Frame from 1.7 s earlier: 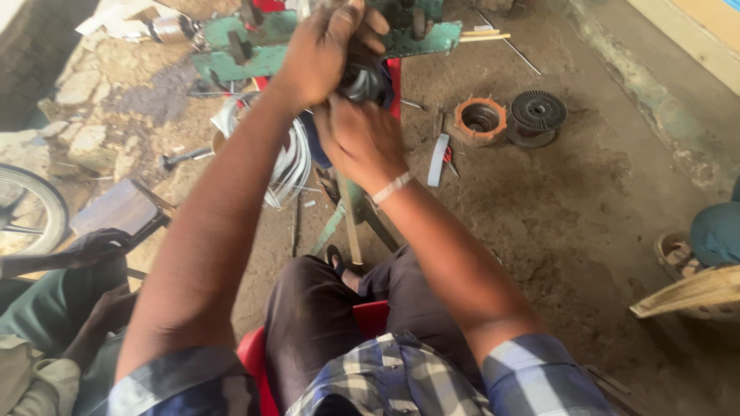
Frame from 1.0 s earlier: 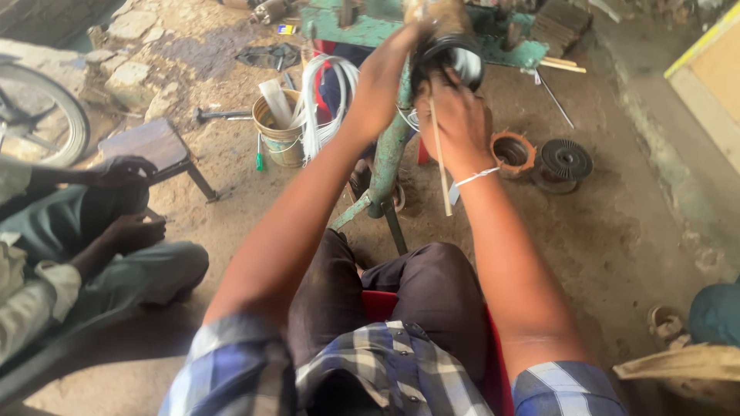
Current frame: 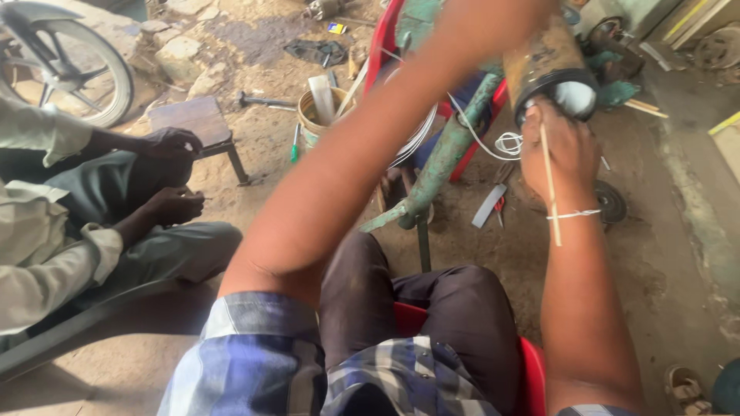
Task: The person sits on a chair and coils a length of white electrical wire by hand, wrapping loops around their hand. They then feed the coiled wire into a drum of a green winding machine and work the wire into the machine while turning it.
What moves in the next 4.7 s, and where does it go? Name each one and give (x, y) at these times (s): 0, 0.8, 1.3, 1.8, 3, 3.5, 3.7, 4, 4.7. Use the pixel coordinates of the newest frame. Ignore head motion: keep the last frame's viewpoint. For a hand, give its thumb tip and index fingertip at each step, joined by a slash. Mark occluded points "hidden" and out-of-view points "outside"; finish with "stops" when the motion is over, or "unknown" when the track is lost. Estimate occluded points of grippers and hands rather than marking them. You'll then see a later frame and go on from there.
thin wooden stick: (550, 185) (476, 187) (496, 161) (496, 143) hidden hidden hidden hidden hidden
rusty cylindrical motor drum: (546, 64) (552, 83) (543, 79) (538, 82) hidden hidden hidden (533, 74) (537, 46)
left hand: (539, 40)/(542, 28) (560, 35)/(560, 51) (539, 38)/(547, 55) (540, 40)/(544, 56) unknown
right hand: (533, 113)/(534, 107) (503, 115)/(512, 99) (506, 110)/(513, 96) (499, 122)/(516, 102) (492, 119)/(483, 123) (493, 110)/(484, 119) (490, 109)/(481, 118) (501, 110)/(502, 111) (547, 95)/(565, 95)

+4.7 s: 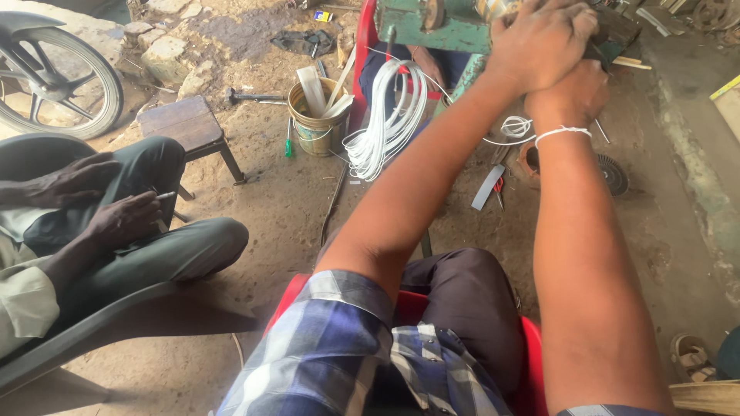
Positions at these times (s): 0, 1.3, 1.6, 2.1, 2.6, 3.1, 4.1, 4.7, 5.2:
thin wooden stick: hidden (430, 272) (412, 311) hidden hidden hidden hidden hidden hidden
rusty cylindrical motor drum: (526, 17) hidden hidden hidden (525, 9) (528, 3) (533, 13) (533, 9) (544, 9)
white wire winding bundle: hidden hidden hidden hidden hidden hidden (532, 59) (538, 57) (560, 54)
left hand: (588, 22)/(590, 22) (416, 179)/(417, 182) (418, 195)/(415, 185) (452, 161)/(448, 150) (497, 69)/(489, 72) (501, 69)/(499, 73) (505, 121)/(511, 71) (491, 115)/(513, 73) (489, 118)/(522, 72)
right hand: (540, 68)/(558, 68) (437, 263)/(436, 264) (419, 305)/(415, 304) (475, 206)/(477, 201) (528, 70)/(531, 62) (538, 74)/(540, 69) (532, 75)/(544, 9) (542, 80)/(548, 9) (555, 68)/(576, 43)

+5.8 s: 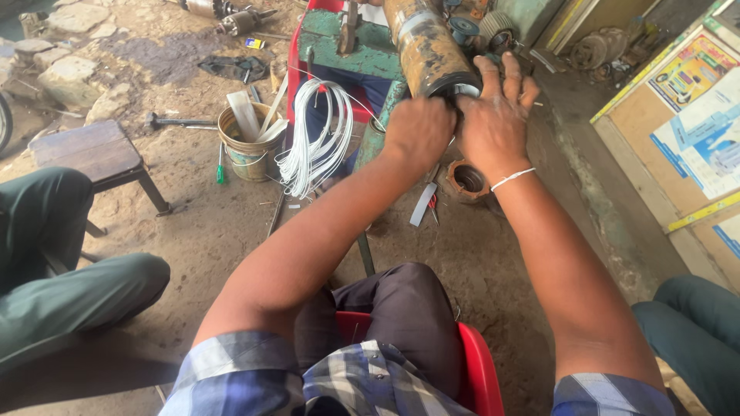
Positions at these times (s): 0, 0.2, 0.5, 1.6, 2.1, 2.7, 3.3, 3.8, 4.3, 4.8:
rusty cylindrical motor drum: (430, 49) (429, 47) (428, 54) (429, 62) (426, 56) (422, 60) (420, 49) (422, 53) (419, 48) (416, 42)
white wire winding bundle: (466, 90) (463, 88) (452, 85) (452, 91) (452, 88) (435, 84) (433, 86) (435, 87) (444, 89) (447, 79)
left hand: (442, 123)/(436, 128) (444, 110)/(437, 118) (429, 106)/(424, 115) (422, 141)/(415, 134) (434, 131)/(422, 125) (417, 102)/(410, 107) (401, 130)/(407, 70) (406, 125)/(407, 79) (407, 131)/(418, 98) (430, 124)/(432, 88)
right hand: (462, 112)/(461, 105) (464, 104)/(469, 101) (455, 99)/(463, 98) (449, 128)/(445, 102) (448, 124)/(442, 91) (437, 126)/(439, 124) (430, 127)/(432, 119) (432, 129)/(432, 118) (437, 142)/(431, 111) (437, 123)/(441, 90)

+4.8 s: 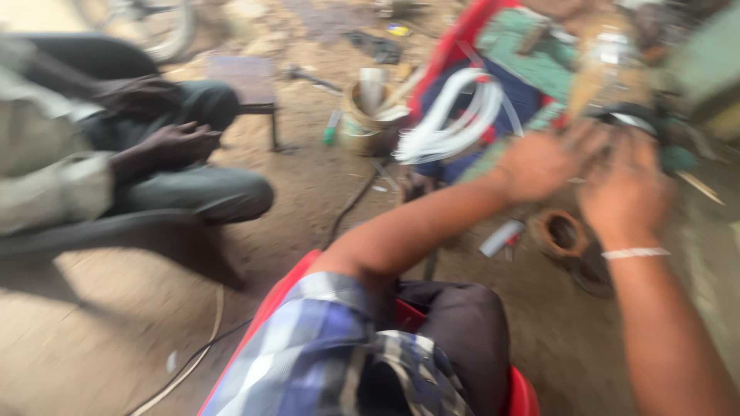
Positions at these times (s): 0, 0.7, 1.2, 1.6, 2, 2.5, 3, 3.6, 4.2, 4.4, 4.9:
rusty cylindrical motor drum: (610, 75) (611, 71) (615, 76) (611, 83) (609, 90) (607, 109) (603, 108) (604, 112) (609, 98) (609, 101) (610, 90)
white wire winding bundle: (631, 122) (619, 125) (628, 123) (621, 121) (619, 134) (620, 136) (614, 138) (616, 143) (615, 140) stops
left hand: (582, 163)/(603, 127) (580, 148)/(571, 148) (588, 147)/(578, 154) (575, 155)/(565, 160) (554, 166)/(552, 154) (550, 170)/(539, 164) (542, 165)/(539, 155) (556, 161)/(570, 135) (573, 144)/(556, 153) (574, 145)/(564, 153) (541, 174)/(556, 144)
right hand: (594, 164)/(617, 133) (614, 160)/(614, 166) (604, 156)/(614, 139) (616, 138)/(614, 145) (557, 201)/(597, 152) (574, 187)/(598, 152) (568, 179)/(587, 156) (578, 178)/(588, 159) (614, 151)/(609, 152) (614, 152)/(609, 148) (571, 196)/(597, 148)

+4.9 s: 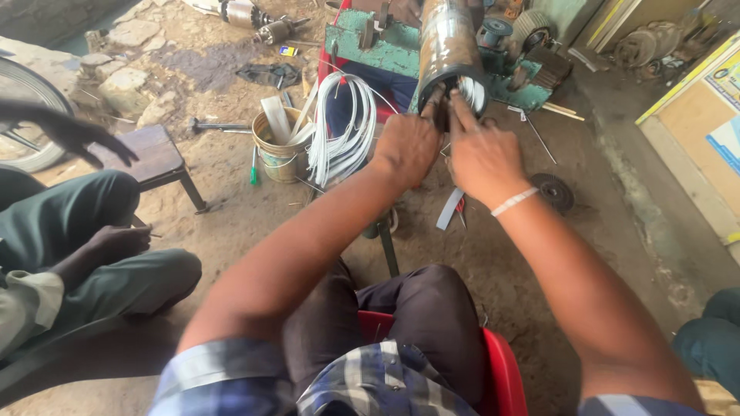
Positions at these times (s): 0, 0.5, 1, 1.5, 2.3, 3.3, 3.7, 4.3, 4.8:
white wire winding bundle: (471, 92) (461, 104) (461, 104) (474, 97) (479, 96) (481, 95) (481, 99) (478, 92) (468, 94)
left hand: (429, 147)/(432, 115) (425, 134)/(440, 94) (427, 134)/(426, 106) (424, 148)/(416, 147) (435, 144)/(427, 132) (428, 154)/(467, 116) (408, 108)/(409, 90) (435, 145)/(435, 113) (429, 140)/(433, 127)
right hand: (459, 158)/(462, 108) (505, 170)/(464, 142) (510, 132)/(522, 39) (456, 146)/(465, 114) (463, 142)/(467, 106) (465, 138)/(468, 108) (470, 142)/(470, 103) (463, 135)/(466, 97) (489, 89)/(491, 57)

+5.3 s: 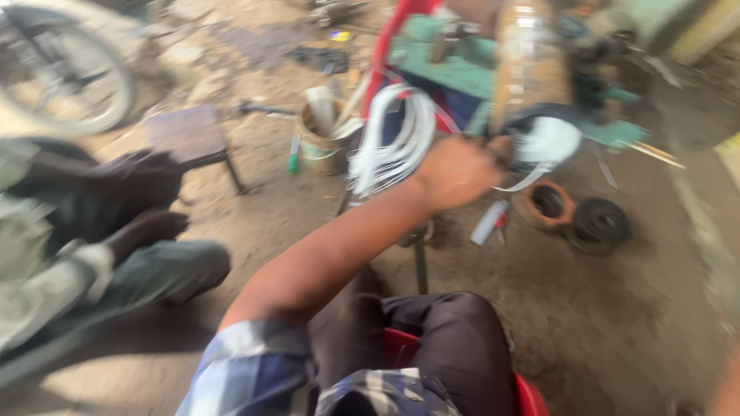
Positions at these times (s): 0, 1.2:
white wire winding bundle: (547, 142) (565, 130)
left hand: (482, 173)/(488, 157) (505, 162)/(500, 152)
right hand: (597, 43)/(608, 19) (528, 177)/(538, 135)

